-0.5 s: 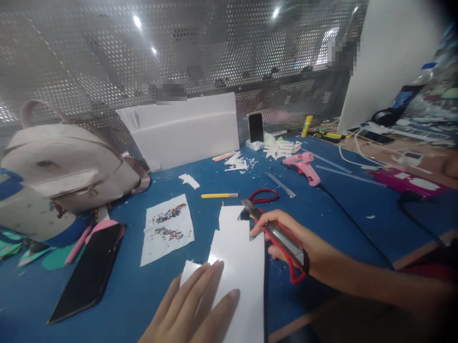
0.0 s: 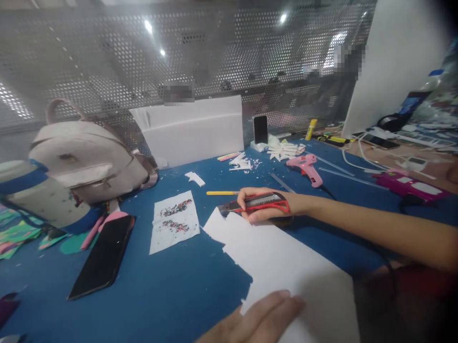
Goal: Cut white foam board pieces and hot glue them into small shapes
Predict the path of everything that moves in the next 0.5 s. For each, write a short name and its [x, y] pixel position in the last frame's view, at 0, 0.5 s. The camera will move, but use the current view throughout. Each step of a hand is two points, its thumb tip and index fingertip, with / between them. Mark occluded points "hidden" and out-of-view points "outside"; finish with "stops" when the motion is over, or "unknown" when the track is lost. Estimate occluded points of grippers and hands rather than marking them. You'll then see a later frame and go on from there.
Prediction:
red utility knife: [261, 203] [250, 213]
right hand: [252, 223]/[245, 211] [251, 234]/[241, 230]

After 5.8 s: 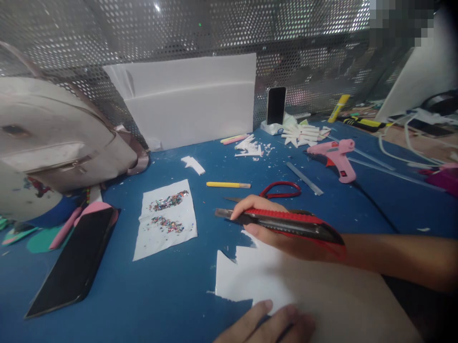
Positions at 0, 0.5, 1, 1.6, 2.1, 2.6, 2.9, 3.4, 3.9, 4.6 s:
red utility knife: [288, 224] [288, 225] [320, 252] outside outside outside outside outside outside [337, 278]
jagged white foam board sheet: [311, 291] [311, 291] [311, 291] [311, 291] [311, 291] [311, 291] [311, 291] [311, 291] [311, 291] [319, 307]
right hand: [246, 229]/[235, 220] [247, 228]/[236, 220] [254, 248]/[250, 254] [257, 312]/[256, 322] [254, 324]/[262, 341] outside outside outside outside [303, 264]/[301, 238]

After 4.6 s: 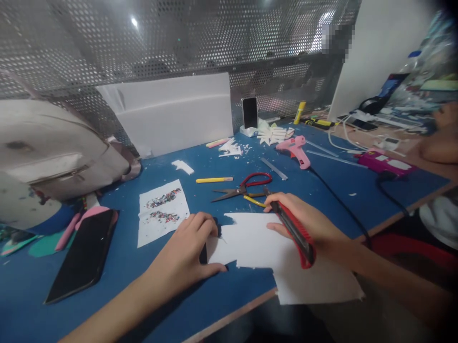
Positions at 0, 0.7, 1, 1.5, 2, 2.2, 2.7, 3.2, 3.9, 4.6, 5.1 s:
red utility knife: [292, 230] [306, 210] [307, 202] [296, 216] [296, 216] [307, 200] [295, 189] [275, 197] [264, 195] [273, 203] [270, 203]
jagged white foam board sheet: [283, 252] [285, 247] [288, 235] [284, 258] [286, 259] [285, 255] [282, 249] [280, 252] [253, 259] [244, 263] [244, 266]
kite-shaped white foam piece: [217, 250] [213, 242] [201, 248] [189, 265] [172, 241] stops
left hand: [224, 266]/[216, 240] [227, 248]/[218, 225] [212, 249]/[209, 229] [189, 251]/[201, 231] [261, 296]/[275, 277] [281, 308]/[295, 286] [296, 301]/[316, 282] [301, 296]/[318, 280] [239, 309]/[264, 290] [173, 248]/[196, 231] [260, 308]/[285, 292]
right hand: [271, 226]/[269, 208] [269, 211]/[270, 200] [275, 200]/[276, 193] [270, 216]/[266, 204] [271, 215]/[265, 200] [270, 201]/[267, 202] [257, 195]/[255, 199] [243, 207]/[239, 205] [242, 206]/[231, 198] [251, 214]/[239, 204] [249, 212]/[237, 204]

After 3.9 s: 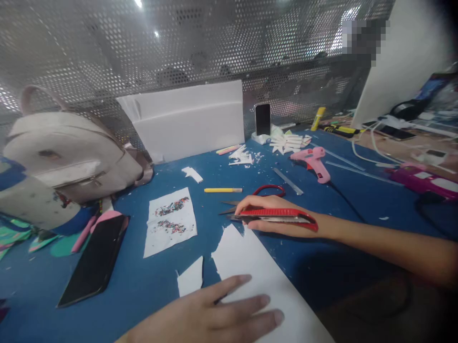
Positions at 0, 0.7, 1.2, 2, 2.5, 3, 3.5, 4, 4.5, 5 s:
red utility knife: [276, 217] [286, 227] [283, 228] [273, 204] [281, 208] [281, 212] [270, 212] [279, 198] [293, 198] [272, 198]
jagged white foam board sheet: [261, 291] [251, 295] [251, 295] [225, 282] [227, 276] [233, 279] [234, 277] [234, 277] [237, 271] [236, 279]
left hand: outside/[273, 330] [177, 263]/[201, 248] outside/[298, 336] [245, 329]/[277, 324] [247, 323]/[275, 315] [256, 326]/[284, 317] [271, 332]/[279, 268] [266, 307]/[275, 264] [220, 301]/[250, 264] [232, 335]/[252, 295]
right hand: [251, 228]/[239, 216] [261, 237]/[247, 223] [258, 236]/[246, 224] [242, 209]/[239, 207] [251, 209]/[248, 210] [252, 215]/[244, 212] [241, 220]/[234, 218] [248, 199]/[244, 202] [260, 199]/[258, 208] [242, 204]/[240, 211]

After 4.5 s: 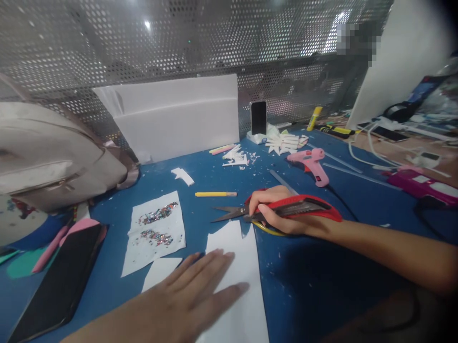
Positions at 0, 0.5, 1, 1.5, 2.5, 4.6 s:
red utility knife: [295, 208] [270, 208] [273, 219] [269, 232] [295, 231] [293, 258]
jagged white foam board sheet: [230, 291] [230, 299] [226, 307] [270, 305] [229, 316] [221, 318]
left hand: [210, 336]/[245, 290] outside/[247, 326] outside/[234, 329] outside/[274, 342] outside outside
right hand: [257, 209]/[255, 217] [237, 215]/[235, 222] [246, 226]/[234, 216] [241, 241]/[230, 219] [250, 235]/[249, 231] [257, 262]/[245, 268]

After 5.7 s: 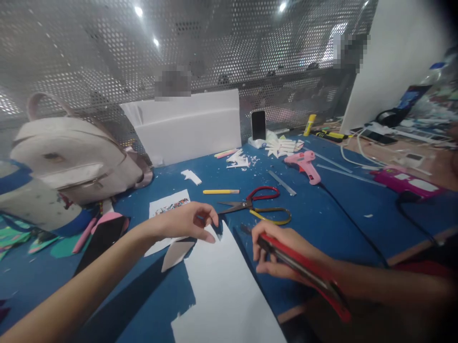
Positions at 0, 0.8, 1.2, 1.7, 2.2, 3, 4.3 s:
red utility knife: [301, 267] [327, 205] [306, 163] [251, 177] [241, 246] [250, 240] [250, 240]
jagged white foam board sheet: [225, 291] [281, 245] [268, 196] [241, 202] stops
small white foam piece: [210, 233] [175, 205] [185, 216] [194, 222] [197, 211] [208, 215] [205, 220]
pink hot glue gun: [303, 163] [303, 163] [303, 163] [303, 163] [303, 163] hidden [238, 200]
left hand: [217, 242]/[215, 229] [183, 206]/[175, 209] [190, 214]/[187, 207] [194, 221]/[189, 221] [199, 216]/[195, 210] [212, 221]/[203, 221] [208, 225]/[208, 226]
right hand: [257, 277]/[256, 250] [278, 214]/[284, 204] [270, 175]/[273, 168] [239, 177]/[237, 173] [233, 220]/[222, 219] unknown

